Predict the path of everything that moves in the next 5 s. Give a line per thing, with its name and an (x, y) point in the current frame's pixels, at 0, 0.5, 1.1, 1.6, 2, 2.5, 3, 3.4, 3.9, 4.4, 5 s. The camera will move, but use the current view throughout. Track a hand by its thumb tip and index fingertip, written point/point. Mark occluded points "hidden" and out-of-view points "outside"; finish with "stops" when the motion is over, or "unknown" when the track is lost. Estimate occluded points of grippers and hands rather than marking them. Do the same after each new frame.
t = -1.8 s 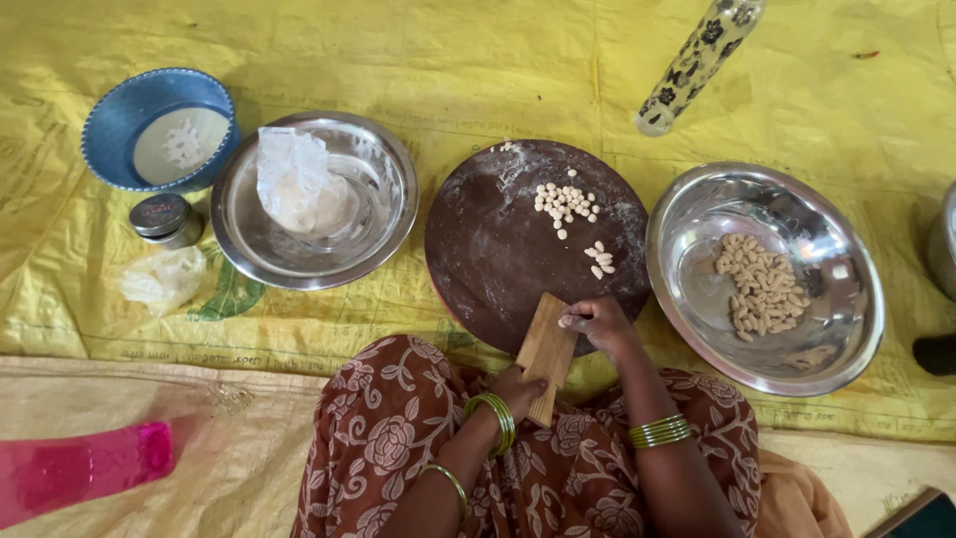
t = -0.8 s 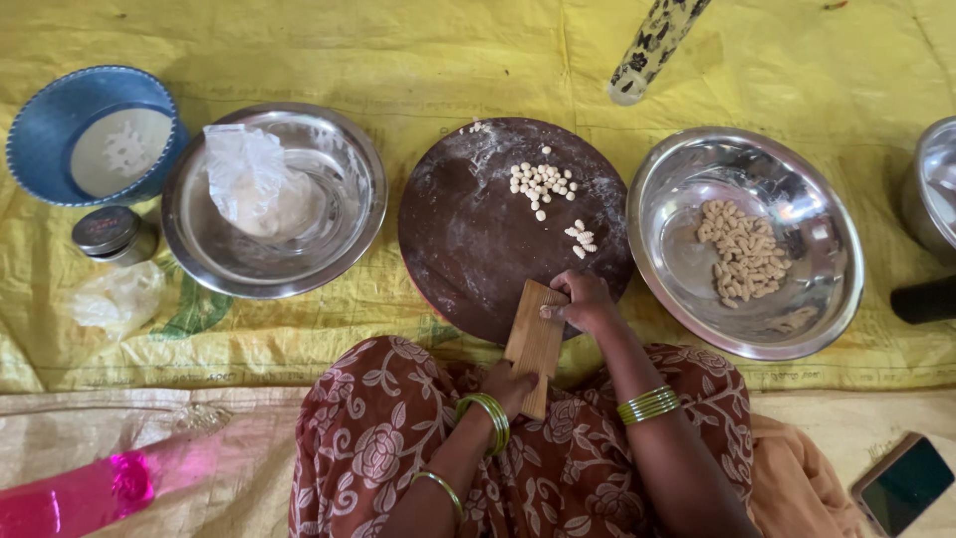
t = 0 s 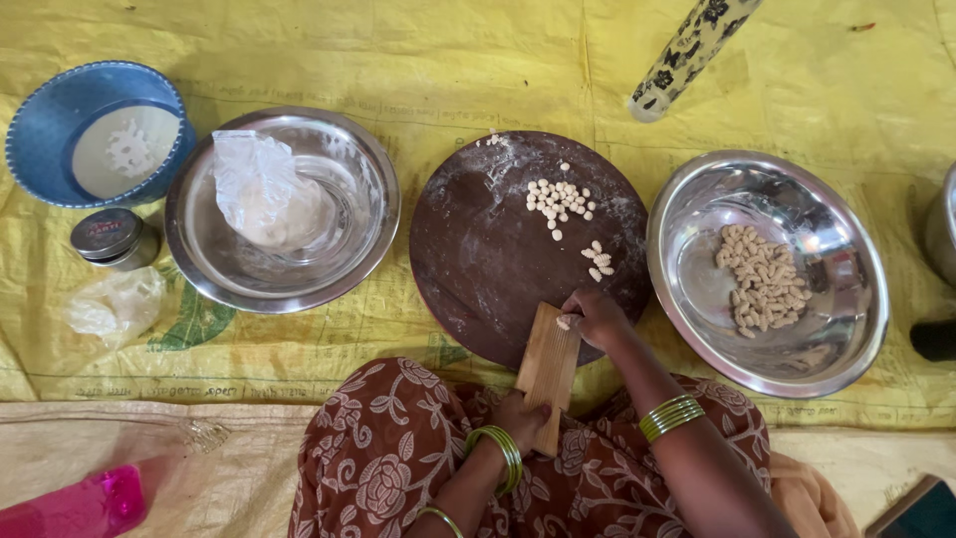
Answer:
ridged wooden paddle: (548, 374) (546, 373) (549, 372) (551, 372) (550, 371) (552, 373) (547, 368) (545, 366) (545, 360) (540, 352) (540, 351)
small dough piece: (563, 323) (565, 311) (572, 312) (602, 275) (596, 271) hidden hidden hidden hidden hidden hidden
small dough piece: hidden hidden hidden hidden hidden (558, 233) (586, 302) (585, 321) stops
left hand: (548, 405)/(538, 405) (548, 402)/(538, 403) (554, 399)/(538, 409) (551, 402)/(543, 407) (552, 401)/(548, 407) (550, 404)/(539, 400) (546, 394)/(539, 391) (547, 392)/(538, 391) (544, 385)/(533, 383) (547, 373)/(542, 366) (550, 371)/(549, 353)
right hand: (562, 320)/(568, 312) (572, 308)/(571, 303) (569, 311)/(579, 303) (608, 278)/(612, 267) (601, 274)/(597, 262) (561, 246)/(558, 243) (585, 307)/(582, 290) (583, 317)/(585, 308) (588, 331)/(589, 319) (586, 327)/(587, 319) (593, 320)/(586, 317)

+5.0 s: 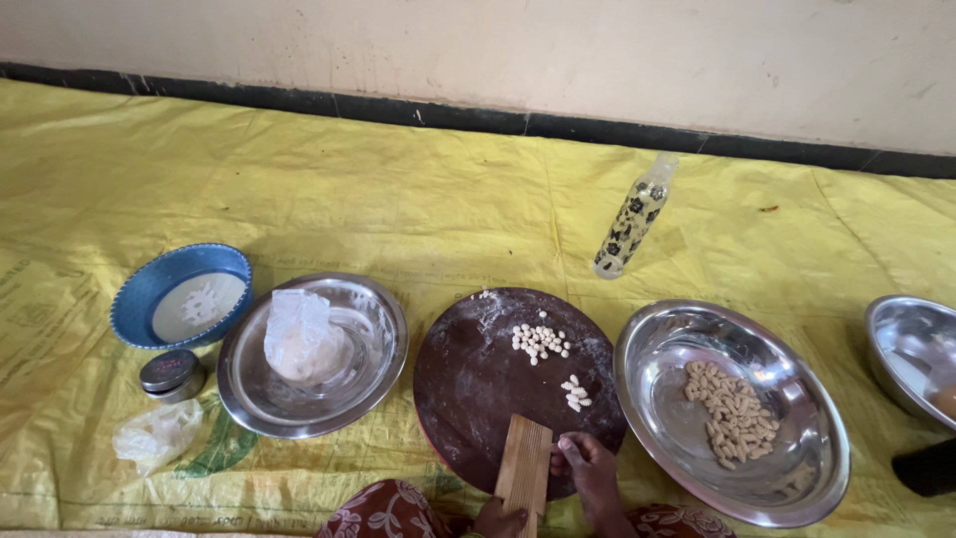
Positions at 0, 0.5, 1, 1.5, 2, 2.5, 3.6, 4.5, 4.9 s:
small dough piece: (563, 444) (561, 430) (538, 434) (533, 443) (531, 435) (533, 419) hidden hidden hidden
small dough piece: hidden hidden hidden hidden hidden hidden hidden (579, 419) (556, 428)
left hand: (532, 499)/(533, 482) (531, 503)/(532, 502) (534, 500)/(529, 509) (533, 501)/(526, 507) (533, 506)/(527, 511) (534, 500)/(525, 507) (539, 500)/(526, 505) (541, 503)/(529, 502) (534, 499)/(515, 494)
right hand: (563, 441)/(558, 439) (563, 430)/(560, 424) (538, 435)/(537, 430) (529, 447)/(531, 435) (528, 436)/(535, 416) (534, 411)/(536, 409) (564, 384)/(556, 381) (578, 419)/(573, 409) (556, 430)/(556, 426)

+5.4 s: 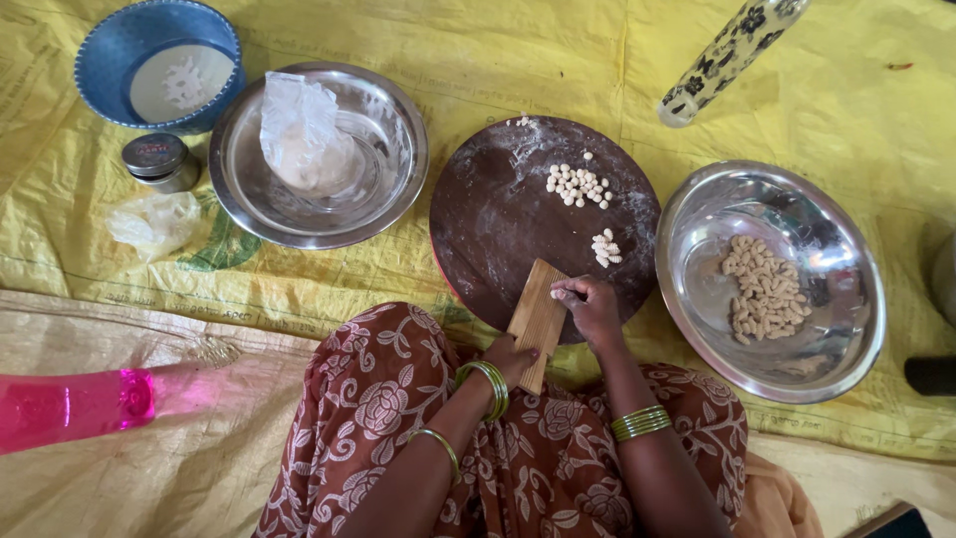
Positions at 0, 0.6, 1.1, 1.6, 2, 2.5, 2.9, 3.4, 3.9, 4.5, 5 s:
ridged wooden paddle: (536, 323) (537, 323) (538, 321) (540, 329) (545, 331) (550, 331) (554, 333) (534, 332) (548, 333) (546, 332) (541, 328)
small dough piece: (557, 293) (550, 291) (554, 280) (559, 278) (572, 280) (620, 270) hidden hidden hidden hidden hidden
small dough piece: hidden hidden hidden hidden hidden hidden hidden hidden (645, 286) (621, 293) (582, 290)
small dough piece: hidden hidden hidden hidden hidden hidden hidden hidden (640, 297) (620, 322) hidden
left hand: (537, 350)/(526, 351) (539, 353)/(526, 356) (539, 350)/(529, 352) (540, 356)/(531, 358) (544, 361)/(531, 360) (549, 360)/(534, 362) (550, 360)/(541, 361) (526, 362)/(524, 357) (542, 362)/(534, 368) (542, 359)/(532, 363) (540, 356)/(526, 361)
right hand: (554, 294)/(555, 287) (546, 291)/(561, 262) (551, 276)/(560, 268) (570, 258)/(569, 270) (571, 281)/(580, 273) (621, 272)/(627, 267) (593, 228)/(590, 212) (569, 213)/(570, 203) (645, 287)/(649, 286) (624, 291)/(613, 296) (582, 289)/(581, 288)

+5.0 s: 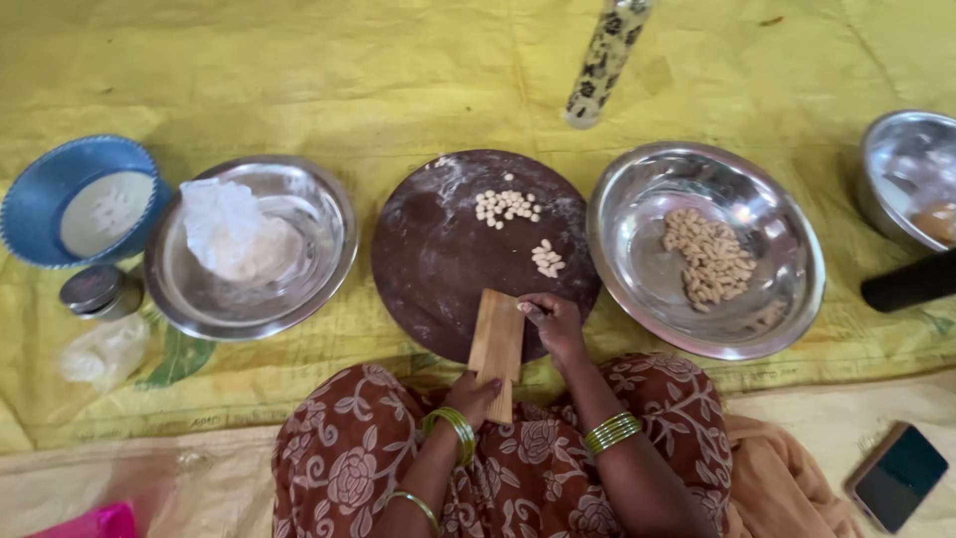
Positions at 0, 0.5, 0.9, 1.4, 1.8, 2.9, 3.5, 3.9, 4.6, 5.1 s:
small dough piece: (521, 306) (499, 316) (497, 313) (503, 299) (502, 295) hidden hidden hidden hidden hidden
small dough piece: hidden hidden hidden hidden hidden (526, 313) (529, 305) (506, 313) (507, 324) (510, 320)
right hand: (521, 306)/(521, 305) (495, 319)/(500, 309) (495, 314)/(507, 294) (499, 291)/(511, 287) (505, 294)/(508, 285) (523, 307)/(524, 307) (528, 305)/(525, 297) (508, 313)/(508, 306) (500, 325)/(516, 293) (505, 322)/(518, 295)

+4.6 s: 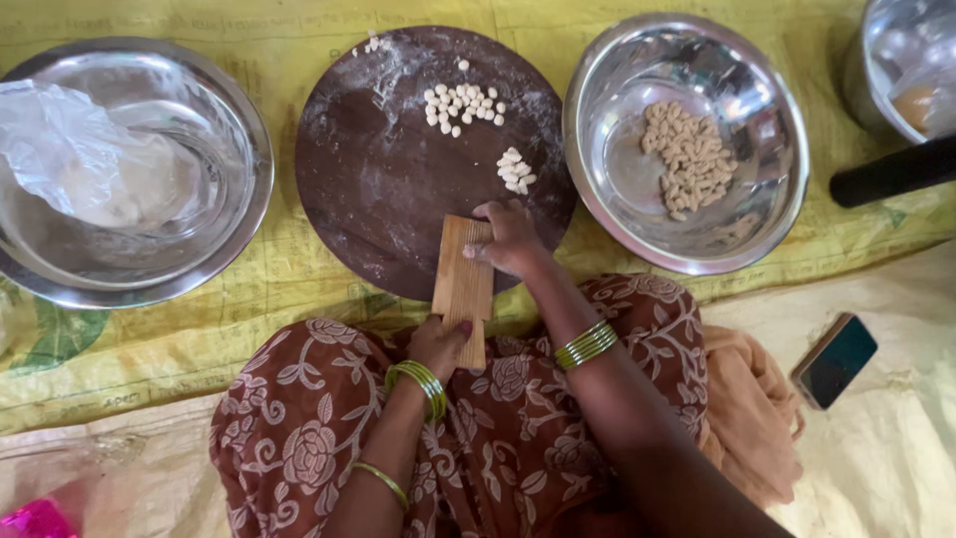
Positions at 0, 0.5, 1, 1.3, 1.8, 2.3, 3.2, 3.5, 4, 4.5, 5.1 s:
small dough piece: (471, 251) (474, 246) (471, 238) (472, 230) (474, 219) (474, 214) (526, 186) (529, 188) (529, 184) (525, 188) hidden
left hand: (469, 320)/(460, 332) (472, 319)/(461, 336) (472, 316)/(463, 329) (473, 312)/(461, 327) (473, 312)/(462, 327) (470, 312)/(461, 324) (470, 313)/(463, 320) (475, 313)/(468, 322) (470, 313)/(458, 331) (470, 311)/(458, 323) (468, 304)/(450, 307)
right hand: (463, 254)/(478, 214) (469, 249)/(481, 216) (466, 236)/(482, 218) (468, 225)/(481, 212) (485, 217)/(480, 208) (475, 217)/(482, 215) (528, 188)/(531, 180) (530, 197)/(536, 189) (530, 194)/(537, 185) (525, 195)/(537, 192) (512, 196)/(524, 197)

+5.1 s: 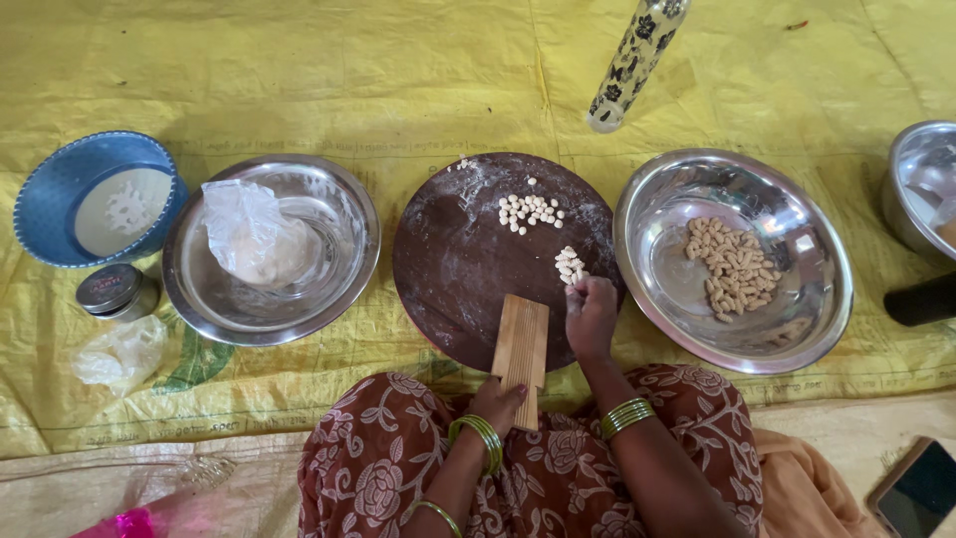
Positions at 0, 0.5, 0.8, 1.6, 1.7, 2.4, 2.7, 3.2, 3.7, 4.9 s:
small dough piece: hidden hidden hidden (541, 317) (542, 319) (528, 328) (525, 325) (524, 314) (529, 307) (542, 261)
right hand: (568, 289)/(579, 290) (532, 255)/(522, 232) (519, 245)/(517, 234) (541, 319)/(544, 314) (539, 320)/(542, 315) (528, 330)/(528, 321) (521, 328)/(524, 322) (521, 309)/(529, 301) (539, 292)/(541, 293) (518, 304)/(515, 292)

